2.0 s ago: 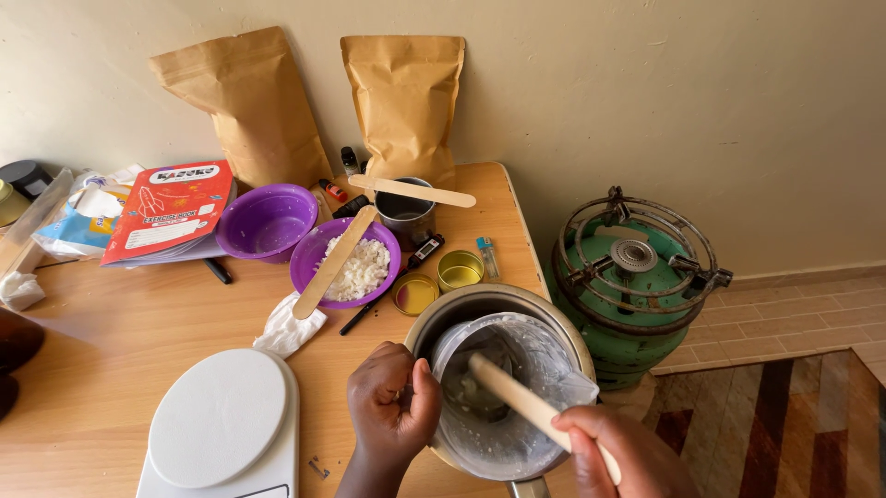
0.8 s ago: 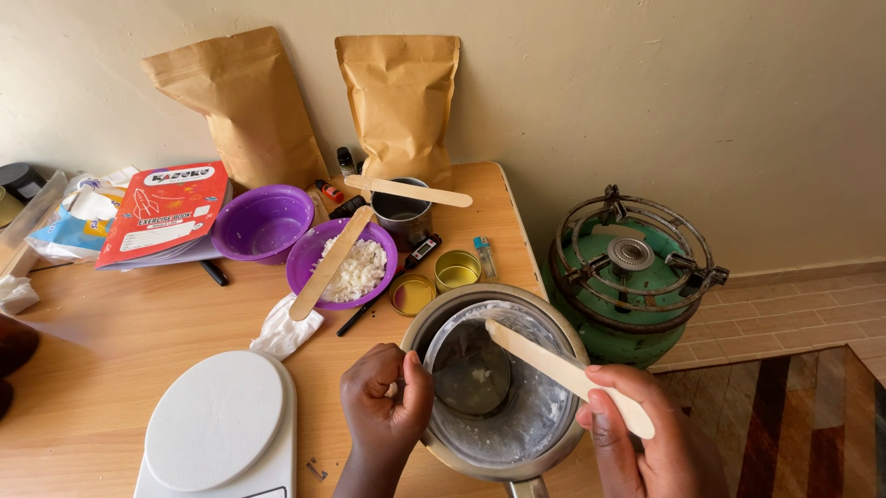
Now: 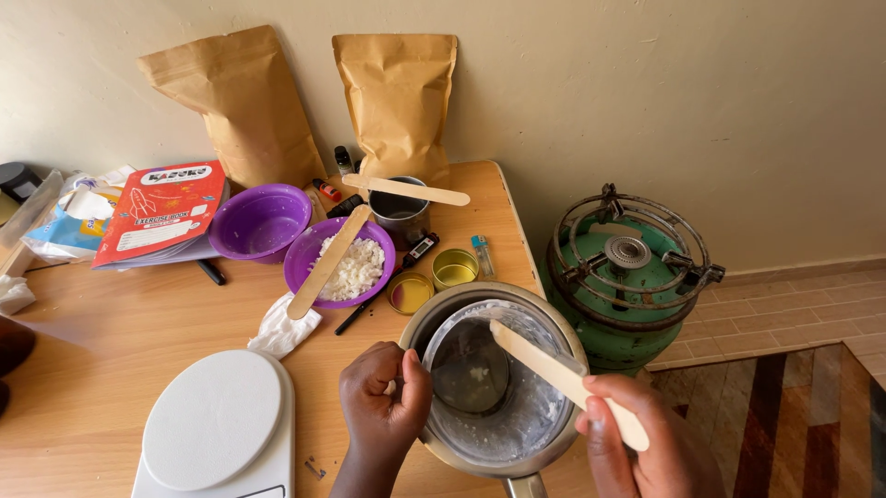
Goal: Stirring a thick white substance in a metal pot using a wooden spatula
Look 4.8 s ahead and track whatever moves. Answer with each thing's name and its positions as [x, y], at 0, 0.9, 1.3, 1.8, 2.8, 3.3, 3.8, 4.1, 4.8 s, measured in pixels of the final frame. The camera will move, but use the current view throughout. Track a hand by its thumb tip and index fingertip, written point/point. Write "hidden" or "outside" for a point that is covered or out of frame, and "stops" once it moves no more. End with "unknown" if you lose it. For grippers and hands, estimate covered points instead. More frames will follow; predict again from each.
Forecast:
wooden stirring spatula: [569, 383] [484, 423] [552, 371] [497, 436] [511, 436] [529, 445] [523, 473] [533, 408] [518, 383]
right hand: [595, 409]/[588, 384] [512, 480]/[529, 475] [581, 404]/[572, 375] [525, 488]/[532, 477] [545, 491]/[530, 469] outside/[555, 494] outside [565, 452]/[536, 414] [556, 431]/[517, 401]

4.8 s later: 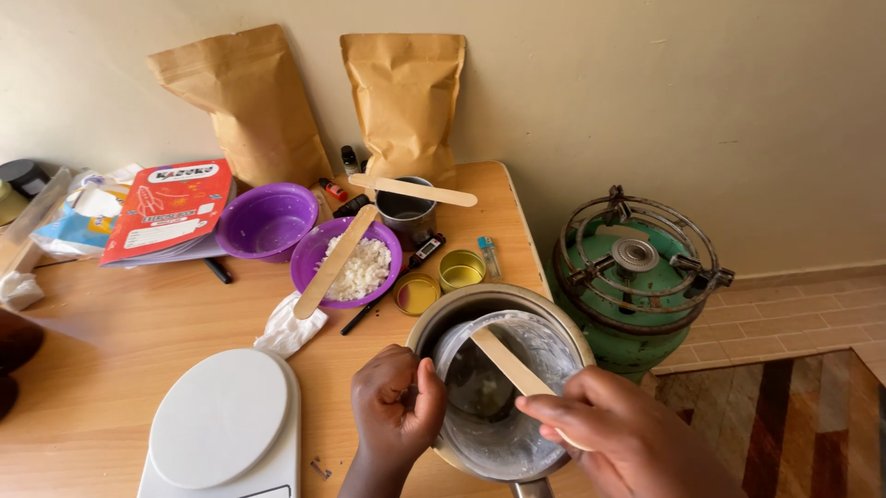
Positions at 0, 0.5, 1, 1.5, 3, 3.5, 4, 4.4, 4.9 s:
wooden stirring spatula: [527, 385] [523, 399] [521, 401] [546, 410] [526, 329] [526, 329] [496, 366] [472, 395] [506, 377]
right hand: [566, 433]/[526, 403] [559, 414]/[531, 386] [553, 448]/[526, 434] [573, 416]/[554, 389] [545, 340]/[529, 329] [544, 335]/[528, 324] [536, 362]/[483, 342] [512, 435]/[480, 439] [498, 413]/[518, 400]

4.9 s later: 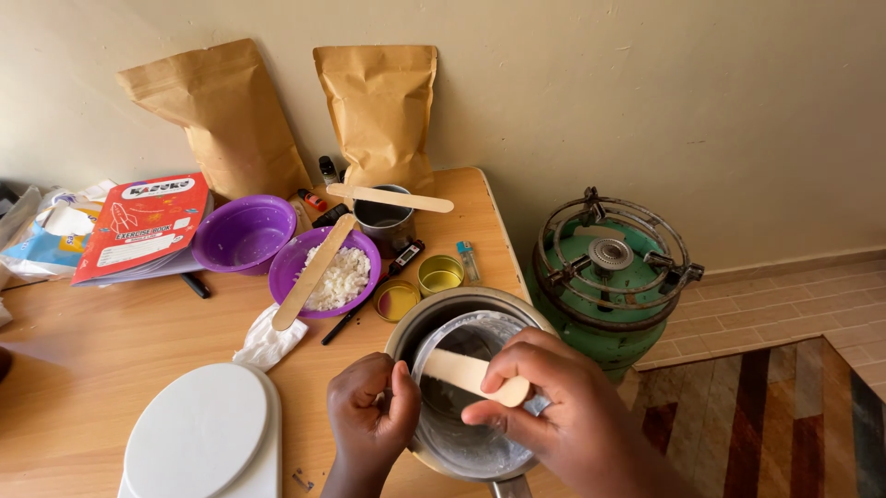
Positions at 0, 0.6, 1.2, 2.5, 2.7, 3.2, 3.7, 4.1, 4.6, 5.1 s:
wooden stirring spatula: [475, 376] [480, 430] [528, 436] [476, 417] [476, 424] [481, 427] [486, 434] [488, 438] [488, 426] [491, 412]
right hand: [468, 412]/[487, 398] [497, 434]/[478, 429] [547, 484]/[528, 450] [493, 432]/[475, 407] [489, 436]/[482, 425] [491, 438]/[480, 422] [495, 445]/[484, 430] [494, 448]/[482, 433] [520, 435]/[492, 411] [525, 424]/[503, 395]

